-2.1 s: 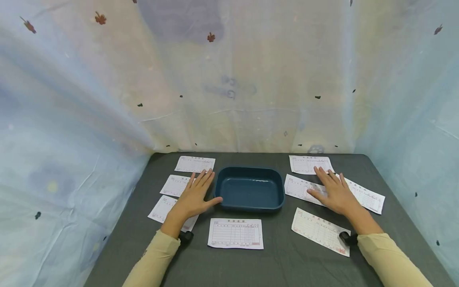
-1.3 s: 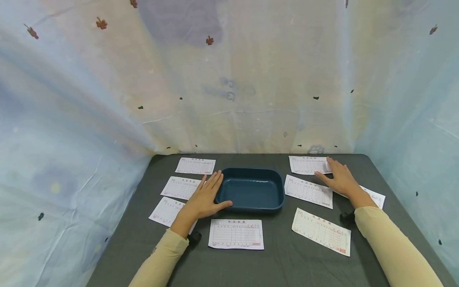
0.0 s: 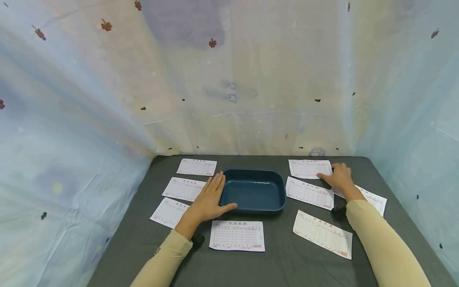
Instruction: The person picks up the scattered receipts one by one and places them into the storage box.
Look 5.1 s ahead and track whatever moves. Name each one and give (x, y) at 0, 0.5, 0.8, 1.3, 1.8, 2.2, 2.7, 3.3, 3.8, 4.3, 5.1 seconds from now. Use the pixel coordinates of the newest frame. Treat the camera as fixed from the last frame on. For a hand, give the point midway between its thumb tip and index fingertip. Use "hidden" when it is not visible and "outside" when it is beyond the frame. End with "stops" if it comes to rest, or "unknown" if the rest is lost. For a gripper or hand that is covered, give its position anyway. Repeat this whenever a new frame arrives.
white paper receipt: (311, 169) (310, 169) (308, 168) (304, 164) (302, 161) (292, 161) (277, 170) (261, 182) (253, 185) (251, 188) (250, 192)
right hand: (324, 172) (328, 173) (328, 171) (325, 166) (322, 165) (313, 165) (298, 172) (281, 181) (272, 185) (269, 188) (269, 189)

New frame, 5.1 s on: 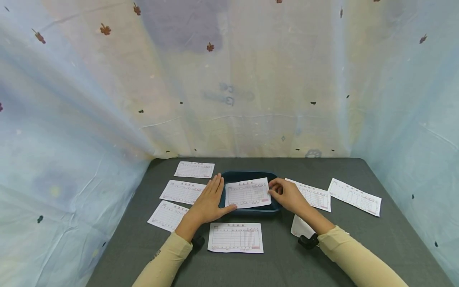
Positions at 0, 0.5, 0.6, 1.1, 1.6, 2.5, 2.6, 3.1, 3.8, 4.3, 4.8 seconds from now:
right hand: (267, 191) (272, 189) (275, 188) (293, 186) (315, 187) (352, 194) (356, 194) (370, 198) (374, 205) (372, 205) (381, 204)

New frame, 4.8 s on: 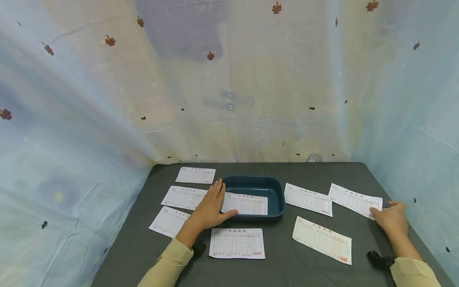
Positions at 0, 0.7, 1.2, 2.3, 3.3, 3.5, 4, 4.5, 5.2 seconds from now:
white paper receipt: (356, 202) (354, 189) (342, 182) (298, 182) (265, 191) (260, 191) (255, 194) (251, 197) (251, 199)
right hand: (383, 208) (378, 197) (363, 192) (318, 187) (283, 191) (278, 191) (271, 193) (266, 195) (266, 197)

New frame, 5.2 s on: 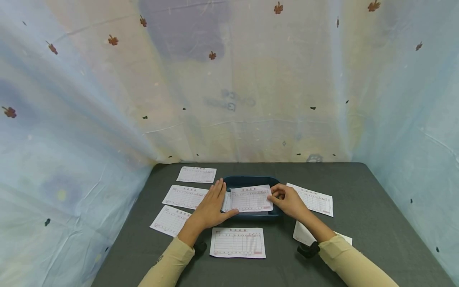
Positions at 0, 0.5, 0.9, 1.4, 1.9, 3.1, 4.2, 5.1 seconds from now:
right hand: (266, 197) (268, 195) (273, 191) (291, 190) (307, 193) (326, 198) (325, 203) (324, 204)

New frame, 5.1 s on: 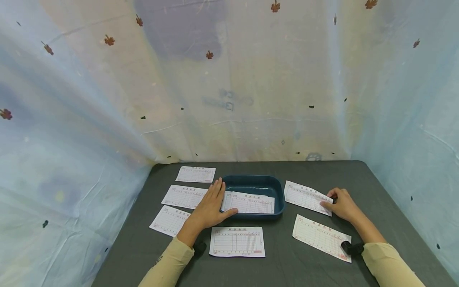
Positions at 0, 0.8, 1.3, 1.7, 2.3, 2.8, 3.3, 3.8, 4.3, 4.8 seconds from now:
white paper receipt: (308, 198) (307, 193) (309, 181) (305, 177) (292, 178) (278, 183) (267, 188) (260, 192) (256, 195) (255, 199)
right hand: (323, 202) (323, 201) (324, 190) (323, 184) (310, 183) (296, 187) (284, 190) (276, 192) (272, 193) (270, 196)

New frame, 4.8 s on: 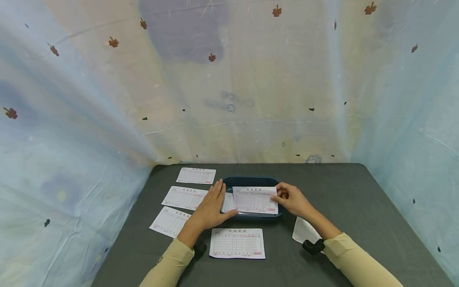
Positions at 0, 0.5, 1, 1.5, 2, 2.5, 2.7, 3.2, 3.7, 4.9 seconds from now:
cream paper receipt: (305, 231) (305, 231) (305, 231) (305, 231) (305, 231) (305, 231) (305, 231) (329, 242) (330, 244) (317, 221)
right hand: (270, 197) (275, 194) (290, 198) (304, 210) (315, 220) (323, 229) (326, 233) (330, 239) (329, 240) (322, 211)

